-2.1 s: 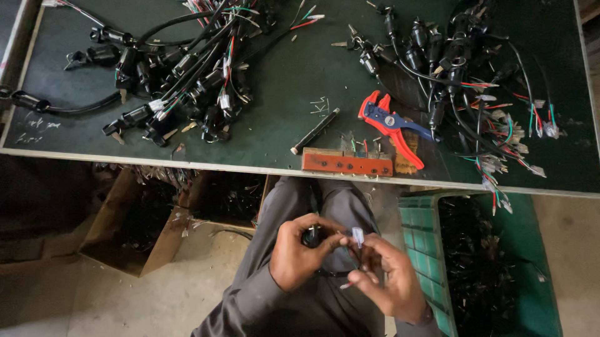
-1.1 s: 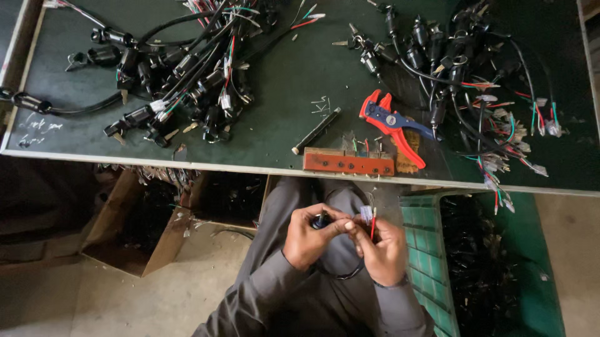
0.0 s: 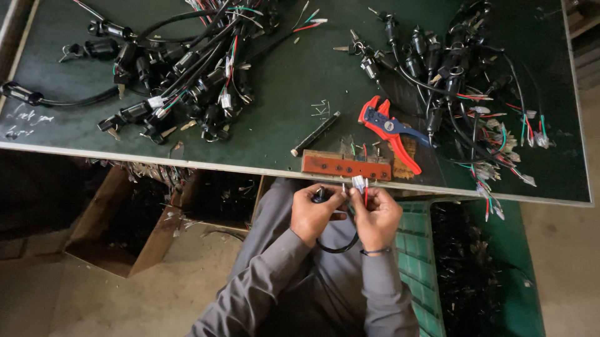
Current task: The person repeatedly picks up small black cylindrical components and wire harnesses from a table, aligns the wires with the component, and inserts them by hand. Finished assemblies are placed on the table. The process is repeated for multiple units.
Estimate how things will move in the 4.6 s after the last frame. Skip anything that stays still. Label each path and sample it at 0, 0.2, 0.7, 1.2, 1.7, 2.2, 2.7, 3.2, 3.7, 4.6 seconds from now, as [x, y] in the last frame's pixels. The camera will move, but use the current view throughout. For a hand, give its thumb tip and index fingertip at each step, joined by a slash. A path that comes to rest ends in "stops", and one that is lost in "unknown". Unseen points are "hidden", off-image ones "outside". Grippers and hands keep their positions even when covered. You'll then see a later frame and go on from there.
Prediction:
black ignition switch with wire harness: [320, 196] [320, 196] [320, 193] [325, 197] [325, 197] [323, 196] [323, 195] [324, 195] [360, 266] [348, 247]
left hand: [343, 193]/[345, 193] [342, 192]/[344, 193] [340, 190]/[342, 191] [345, 192]/[349, 200] [346, 191]/[348, 200] [345, 191]/[347, 198] [345, 190]/[347, 197] [345, 188]/[343, 194] [363, 291]/[381, 255] [357, 272]/[364, 247]
right hand: [356, 192]/[359, 194] [355, 189]/[358, 193] [367, 194]/[368, 189] [368, 189]/[370, 188] [368, 197]/[373, 200] [362, 186]/[370, 185] [377, 191]/[378, 192] [350, 199]/[345, 204] [363, 195]/[362, 192] [372, 267]/[373, 248]

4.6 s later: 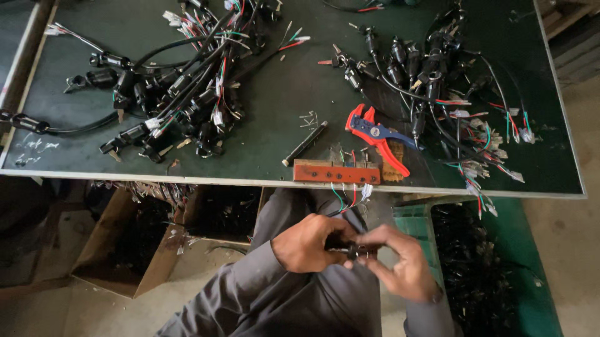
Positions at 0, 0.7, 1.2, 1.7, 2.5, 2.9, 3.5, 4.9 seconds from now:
black ignition switch with wire harness: [337, 243] [346, 241] [355, 245] [329, 222] [341, 246] [339, 258] [463, 133] hidden
black ignition switch with wire harness: [124, 89] [124, 89] [124, 89] [124, 89] [124, 89] [124, 89] [124, 89] [319, 283]
black-headed keys on a ring: [362, 251] [382, 238] [399, 248] [481, 309] [364, 250] hidden hidden hidden
left hand: [347, 266]/[353, 242] [357, 253]/[360, 232] [366, 258]/[368, 232] [339, 236]/[342, 213] [345, 259]/[353, 230] [346, 264]/[350, 240] [221, 174]/[221, 169] [313, 307]/[332, 290]
right hand: [362, 261]/[362, 242] [393, 236]/[400, 226] [418, 253]/[422, 247] [489, 288]/[483, 283] [365, 256]/[369, 250] [372, 237]/[359, 245] [457, 128]/[452, 126] [427, 220]/[400, 219]

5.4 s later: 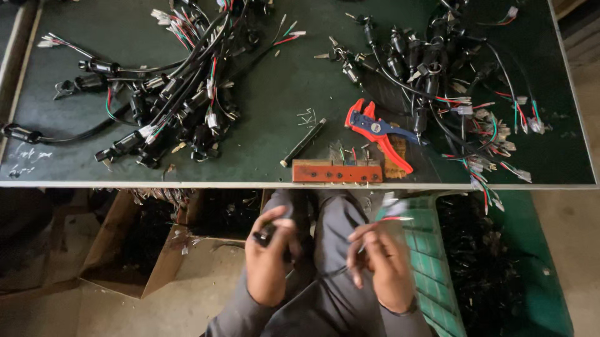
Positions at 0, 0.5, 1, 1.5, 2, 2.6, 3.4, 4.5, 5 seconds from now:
black ignition switch with wire harness: [266, 234] [306, 240] [307, 233] [306, 203] [303, 197] [314, 201] stops
left hand: [289, 222]/[284, 204] [340, 235]/[338, 232] [336, 229]/[338, 225] [332, 198]/[333, 198] [330, 189]/[330, 191] [337, 195]/[342, 203] [337, 194]/[340, 203] [339, 191]/[339, 202] [335, 189]/[337, 197]
right hand: [372, 234]/[355, 240] [352, 242]/[363, 241] [340, 237]/[336, 233] [346, 197]/[352, 201] [345, 192]/[351, 192] [354, 199]/[360, 198] [356, 182]/[360, 180] [346, 198]/[340, 203] [352, 196]/[347, 201]

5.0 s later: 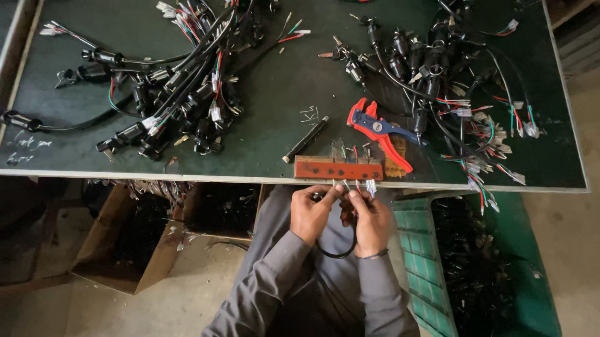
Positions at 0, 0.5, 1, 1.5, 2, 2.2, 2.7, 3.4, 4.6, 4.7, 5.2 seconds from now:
black ignition switch with wire harness: [317, 197] [316, 197] [314, 194] [341, 237] [341, 240] [341, 242] [348, 242] [344, 237] [373, 278] [382, 299] hidden
black-headed keys on a ring: hidden hidden hidden [358, 231] [362, 230] [361, 231] [366, 224] [462, 242] [396, 294] [411, 301] hidden
left hand: [339, 187]/[339, 195] [339, 186]/[339, 194] [336, 183]/[334, 190] [353, 253]/[347, 222] [351, 254]/[352, 224] [354, 254]/[347, 230] [364, 257]/[358, 233] [354, 250]/[355, 229] [360, 289]/[372, 267] [377, 315]/[381, 286] [361, 328]/[372, 290]
right hand: [355, 195]/[350, 199] [354, 195]/[348, 198] [340, 198]/[335, 200] [353, 202]/[350, 202] [361, 240]/[361, 242] [360, 238]/[360, 235] [371, 233]/[372, 228] [467, 239]/[460, 234] [407, 268]/[382, 276] [400, 285]/[372, 273] [430, 169]/[451, 144]

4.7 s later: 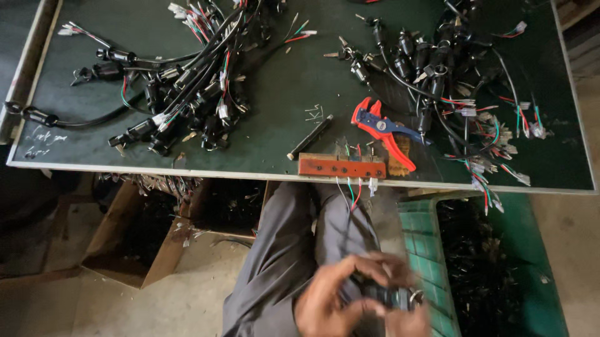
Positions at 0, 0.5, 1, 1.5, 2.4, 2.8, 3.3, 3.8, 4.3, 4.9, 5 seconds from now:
black ignition switch with wire harness: [169, 74] [169, 74] [169, 74] [169, 74] [177, 40] [285, 160] [300, 239] [322, 220] [308, 230] [314, 230] [314, 227]
left hand: [377, 309]/[381, 280] [360, 320]/[371, 282] [369, 288]/[392, 281] [321, 246]/[348, 235] [187, 36]/[183, 36] [290, 169]/[293, 161] [311, 257]/[309, 231] [343, 227]/[339, 217] [334, 227]/[338, 219] [340, 233]/[338, 227] [341, 233]/[337, 228]
right hand: [401, 281]/[374, 269] [431, 165]/[453, 140] [372, 272]/[376, 282] [322, 245]/[327, 232] [419, 281]/[416, 262] [413, 231]/[420, 221] [419, 218]/[400, 221] [350, 229]/[339, 233] [357, 233]/[351, 228] [346, 279]/[343, 239] [346, 263]/[343, 235]

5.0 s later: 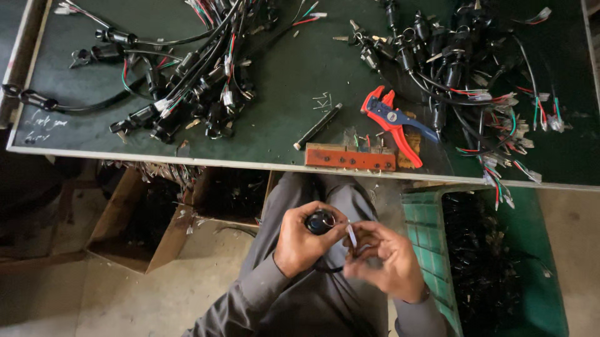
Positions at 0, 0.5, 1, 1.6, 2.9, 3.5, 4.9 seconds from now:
black ignition switch with wire harness: [320, 222] [320, 218] [313, 189] [314, 181] [342, 172] [328, 184] [323, 183]
left hand: [347, 227]/[342, 222] [349, 221]/[349, 219] [341, 192]/[341, 187] [340, 179]/[342, 179] [365, 175]/[361, 171] [347, 180]/[351, 191] [341, 182]/[342, 188]
right hand: [351, 258]/[348, 229] [351, 225]/[346, 224] [357, 186]/[359, 188] [361, 184]/[363, 180] [367, 180]/[369, 176] [372, 169]/[374, 168] [364, 183]/[367, 186]

